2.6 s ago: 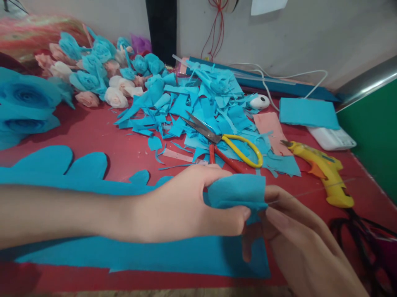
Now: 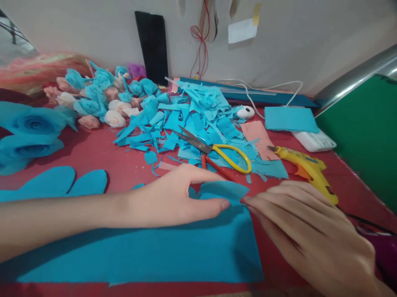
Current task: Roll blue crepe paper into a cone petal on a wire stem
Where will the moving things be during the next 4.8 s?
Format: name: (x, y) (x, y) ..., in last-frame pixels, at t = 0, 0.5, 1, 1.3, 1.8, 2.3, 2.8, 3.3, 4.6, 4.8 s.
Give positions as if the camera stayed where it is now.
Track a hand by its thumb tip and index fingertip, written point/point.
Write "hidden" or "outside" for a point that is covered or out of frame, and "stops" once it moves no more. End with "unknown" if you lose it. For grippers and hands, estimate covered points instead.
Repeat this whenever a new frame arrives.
blue crepe paper petal on wire stem: (223, 192) (223, 192) (222, 194) (222, 194) (222, 199) (228, 198) (231, 191) (224, 199) (214, 197) (214, 197)
left hand: (227, 204)/(241, 199) (225, 196)/(235, 199) (226, 203)/(236, 201) (226, 206)/(234, 204) (231, 205)/(232, 206) (222, 168)/(233, 195) (235, 213)/(249, 202) (246, 233)/(247, 221) (226, 212)/(236, 195) (228, 214)/(235, 195)
right hand: (266, 209)/(247, 207) (266, 208)/(248, 209) (263, 209)/(248, 209) (259, 209)/(244, 209) (257, 215)/(240, 218) (254, 213)/(247, 219) (248, 212)/(244, 218) (234, 219)/(228, 217) (244, 218)/(235, 214) (242, 216)/(232, 214)

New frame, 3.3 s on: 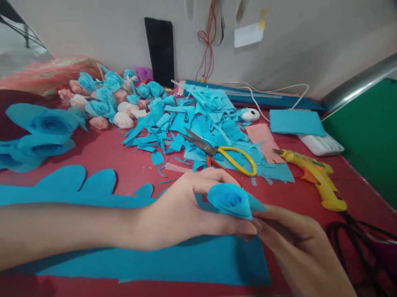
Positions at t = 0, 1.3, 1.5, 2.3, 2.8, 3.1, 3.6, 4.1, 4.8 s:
blue crepe paper petal on wire stem: (232, 201) (222, 199) (222, 199) (222, 199) (229, 195) (230, 196) (224, 209) (223, 204) (220, 201)
left hand: (255, 235)/(257, 223) (235, 213)/(244, 198) (237, 216)/(244, 198) (243, 219)/(247, 193) (235, 213)/(233, 216) (233, 213)/(234, 219) (237, 213)/(236, 214) (237, 218)/(246, 205) (235, 218)/(248, 208)
right hand: (242, 221)/(237, 219) (252, 220)/(243, 216) (250, 218)/(239, 216) (242, 215)/(233, 214) (251, 221)/(243, 223) (257, 219)/(244, 224) (254, 222)/(244, 223) (252, 225)/(240, 225) (248, 222)/(239, 223)

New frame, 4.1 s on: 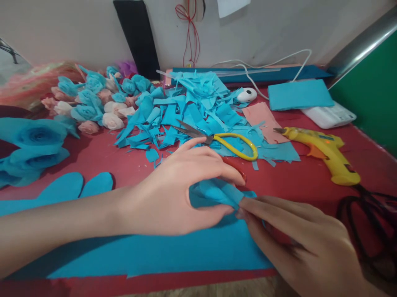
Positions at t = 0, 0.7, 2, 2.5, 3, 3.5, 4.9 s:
blue crepe paper petal on wire stem: (218, 194) (214, 191) (232, 174) (239, 175) (233, 172) (234, 175) (243, 176)
left hand: (233, 206)/(241, 192) (230, 207)/(243, 195) (246, 198)/(242, 156) (256, 210)/(262, 209) (255, 205)/(256, 207) (252, 204)/(257, 202) (254, 206)/(259, 222)
right hand: (250, 212)/(238, 213) (247, 209)/(237, 211) (258, 201)/(250, 197) (258, 205)/(255, 204) (252, 205)/(246, 202) (248, 208)/(243, 207) (239, 208)/(232, 211)

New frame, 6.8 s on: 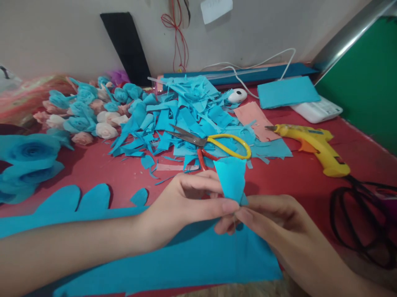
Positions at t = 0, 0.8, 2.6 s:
blue crepe paper petal on wire stem: (231, 180) (211, 153) (220, 162)
left hand: (243, 204)/(242, 225) (222, 178)/(214, 178) (227, 188)/(227, 189)
right hand: (229, 210)/(220, 230) (306, 145)/(317, 138) unknown

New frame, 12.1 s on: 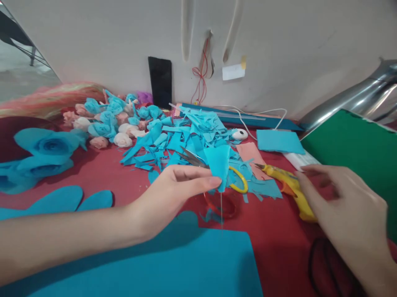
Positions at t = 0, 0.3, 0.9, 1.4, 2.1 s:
blue crepe paper petal on wire stem: (218, 165) (225, 176) (228, 183) (229, 186) (230, 188)
left hand: (223, 182)/(216, 189) (228, 195)/(224, 206) (230, 200)/(229, 221) (229, 207)/(228, 225) (231, 208)/(232, 226)
right hand: (303, 176)/(304, 176) (245, 198)/(249, 205) (235, 199)/(247, 203) (233, 203)/(246, 208) (232, 204)/(238, 205)

